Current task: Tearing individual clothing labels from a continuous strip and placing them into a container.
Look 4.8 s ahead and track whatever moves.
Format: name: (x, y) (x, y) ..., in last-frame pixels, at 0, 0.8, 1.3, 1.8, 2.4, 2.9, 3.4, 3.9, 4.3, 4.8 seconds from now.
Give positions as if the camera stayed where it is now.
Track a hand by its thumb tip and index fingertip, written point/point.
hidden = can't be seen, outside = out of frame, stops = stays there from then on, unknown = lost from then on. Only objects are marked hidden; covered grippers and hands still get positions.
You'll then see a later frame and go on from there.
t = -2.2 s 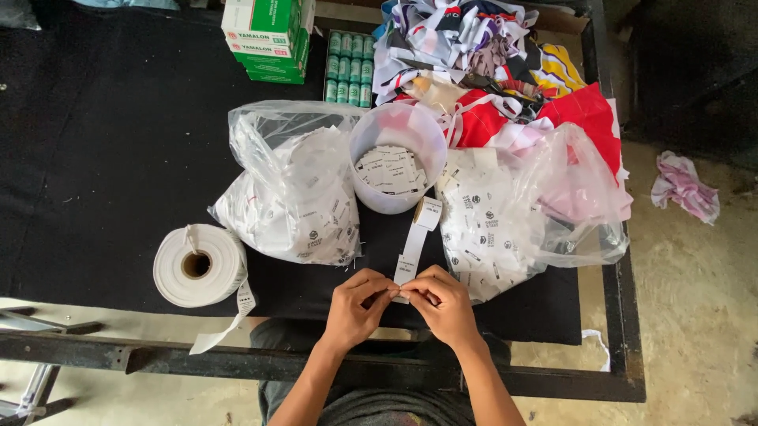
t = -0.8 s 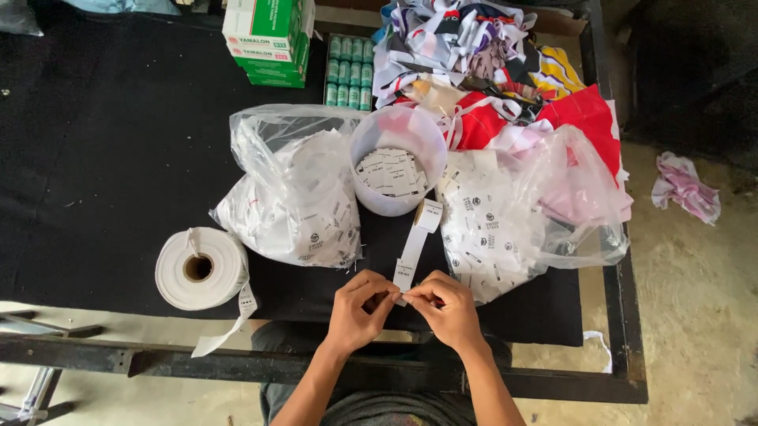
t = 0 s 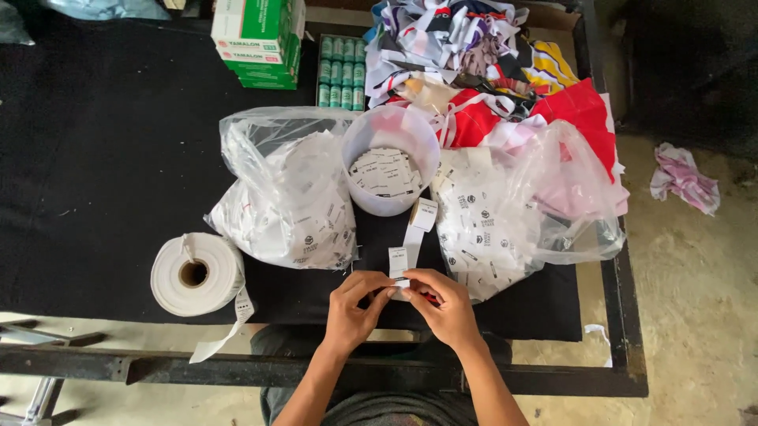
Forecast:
small black thread snips: hidden hidden hidden (422, 287) (439, 289) (434, 289) (427, 295) stops
right hand: (405, 288)/(402, 272) (403, 295)/(397, 275) (405, 299)/(398, 278) (421, 297)/(425, 282) (440, 301)/(439, 281) (424, 296)/(421, 285) (414, 301)/(412, 297) stops

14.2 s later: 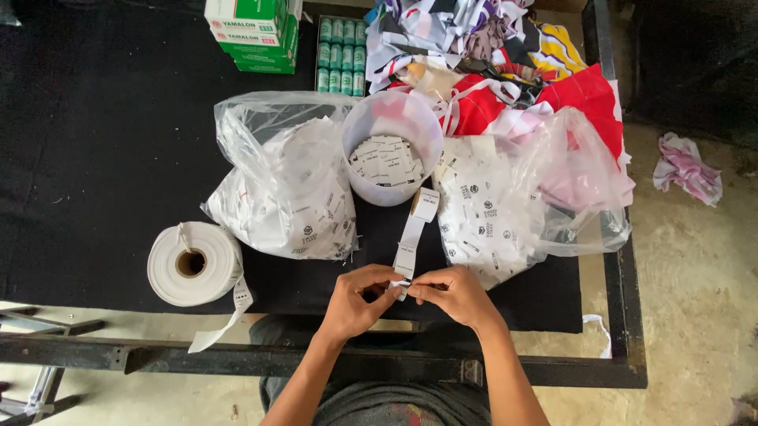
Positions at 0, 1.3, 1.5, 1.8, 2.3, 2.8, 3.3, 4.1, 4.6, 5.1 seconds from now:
right hand: (410, 287)/(402, 289) (408, 289)/(402, 291) (408, 289)/(404, 292) (407, 290)/(403, 293) (406, 290)/(404, 291) (406, 289)/(404, 294) (407, 292)/(410, 299) (403, 293)/(408, 302) (404, 291)/(411, 303) (405, 292)/(404, 286)

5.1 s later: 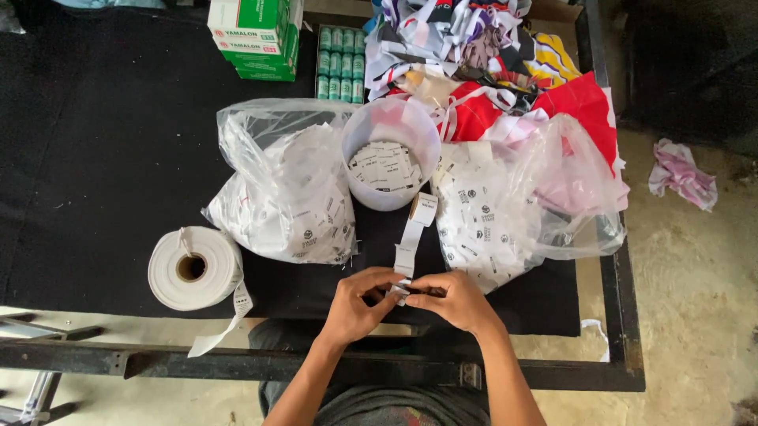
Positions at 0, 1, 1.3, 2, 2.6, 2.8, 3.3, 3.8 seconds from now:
folded white label strip: (403, 271) (397, 273) (411, 262) (400, 286) (399, 284) (400, 296) stops
left hand: (400, 293)/(405, 275) (395, 290)/(392, 279) (384, 279)/(386, 287) (402, 290)/(402, 293) (391, 282)/(394, 284) (390, 279)/(392, 287) (380, 276)/(383, 285) (395, 285)/(399, 291)
right hand: (404, 295)/(403, 289) (404, 279)/(401, 273) (411, 277)/(408, 272) (413, 284)/(402, 274) (407, 283)/(404, 282) (404, 287)/(403, 290) stops

